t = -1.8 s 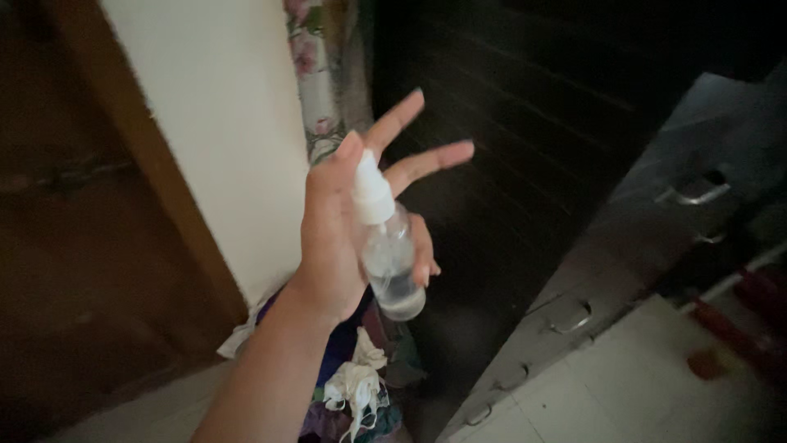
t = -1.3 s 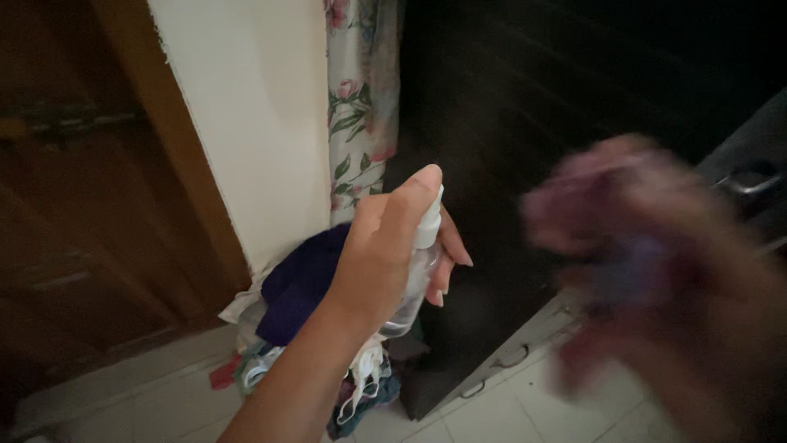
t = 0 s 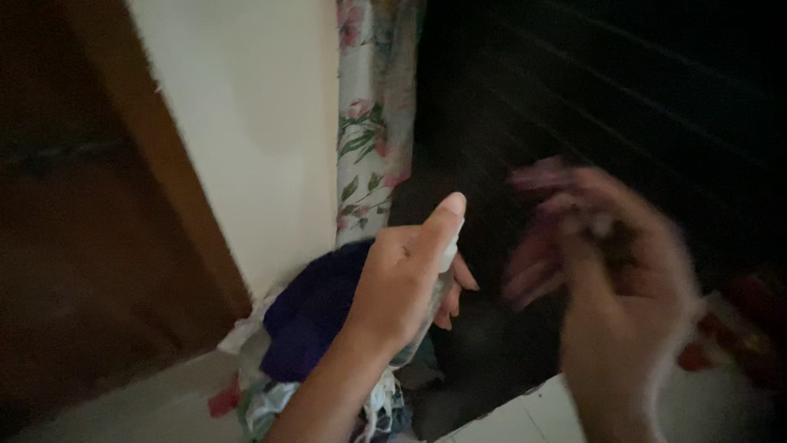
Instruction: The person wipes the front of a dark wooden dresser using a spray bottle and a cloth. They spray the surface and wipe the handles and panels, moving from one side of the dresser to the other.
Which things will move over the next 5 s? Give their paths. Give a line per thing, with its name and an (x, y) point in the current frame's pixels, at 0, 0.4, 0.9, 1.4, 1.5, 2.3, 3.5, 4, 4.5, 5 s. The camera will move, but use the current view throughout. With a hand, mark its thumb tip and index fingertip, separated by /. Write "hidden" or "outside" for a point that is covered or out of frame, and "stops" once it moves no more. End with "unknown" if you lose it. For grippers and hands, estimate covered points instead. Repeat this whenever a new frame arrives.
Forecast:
small clear spray bottle: (437, 293) (450, 247) (451, 226) (472, 220) (478, 212) (495, 199) (380, 165) (345, 144) (342, 144) (348, 149)
maroon cleaning cloth: (550, 228) (618, 188) (693, 145) (758, 106) (709, 128) hidden hidden hidden hidden hidden
left hand: (451, 203)/(461, 288) (476, 162)/(481, 253) (485, 151)/(478, 238) (500, 142)/(502, 226) (502, 134)/(505, 217) (526, 119)/(525, 201) (390, 84)/(411, 162) (349, 61)/(373, 140) (349, 62)/(371, 140) (353, 68)/(377, 146)
right hand: (585, 228)/(590, 179) (784, 175)/outside outside (695, 155)/(704, 107) (679, 174)/(673, 131) (690, 124)/(682, 60) (505, 46)/(490, 13) (428, 14)/outside outside (451, 154)/(439, 125)

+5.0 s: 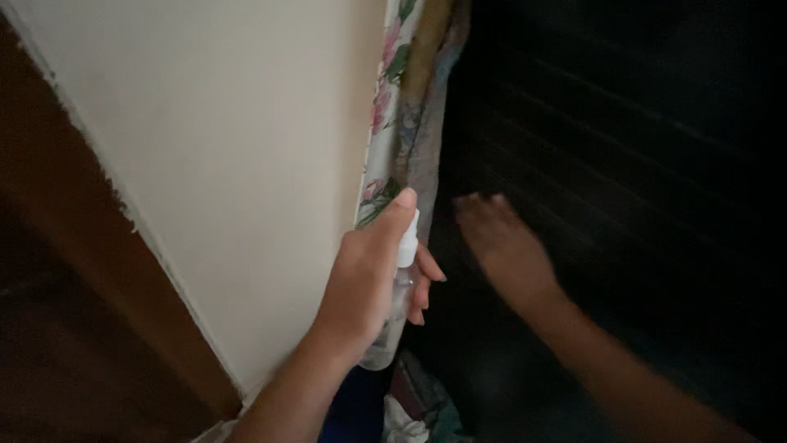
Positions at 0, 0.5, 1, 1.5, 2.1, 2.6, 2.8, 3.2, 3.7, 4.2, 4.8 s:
small clear spray bottle: (401, 288) (412, 299) (450, 303) (468, 307) (494, 309) (515, 312) (526, 315) (521, 318) (515, 365) (449, 389) (434, 306)
maroon cleaning cloth: hidden hidden (609, 179) (566, 264) (669, 275) (786, 288) (755, 295) (673, 312) (570, 334) (497, 362) (512, 301)
left hand: (401, 197)/(430, 276) (415, 210)/(441, 288) (459, 217)/(480, 296) (480, 225)/(495, 302) (506, 231)/(522, 306) (532, 232)/(543, 309) (544, 237)/(554, 312) (535, 241)/(550, 316) (551, 301)/(541, 367) (485, 320)/(475, 389) (452, 239)/(478, 281)
right hand: (476, 241)/(460, 211) (477, 251)/(463, 218) (616, 221)/(590, 185) (581, 308)/(549, 268) (583, 296)/(562, 258) (765, 334)/(745, 280) (757, 300)/(719, 244) (633, 390)/(602, 343) (593, 334)/(580, 284) (514, 352)/(491, 305) (529, 334)/(510, 296)

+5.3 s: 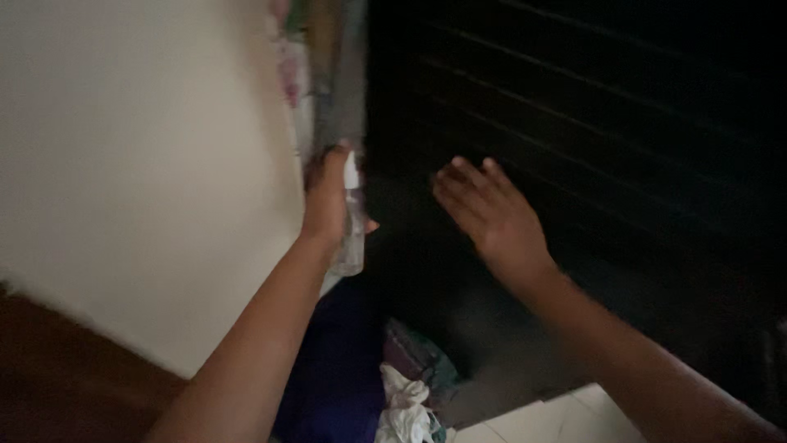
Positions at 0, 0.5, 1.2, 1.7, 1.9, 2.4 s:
small clear spray bottle: (352, 215) (365, 216) (373, 238) (396, 261) (423, 265) (429, 271)
grey multicolored scarf with pink edge: (341, 86) (367, 77) (355, 91) (374, 102) stops
left hand: (345, 140)/(355, 154) (354, 148)/(367, 155) (366, 173)/(375, 172) (401, 196)/(428, 228) (429, 200)/(456, 236) (437, 203)/(463, 244)
right hand: (463, 209)/(437, 181) (410, 207)/(392, 187) (437, 192)/(416, 166) (543, 237)/(517, 207) (547, 205)/(530, 176) (559, 302)/(525, 263)

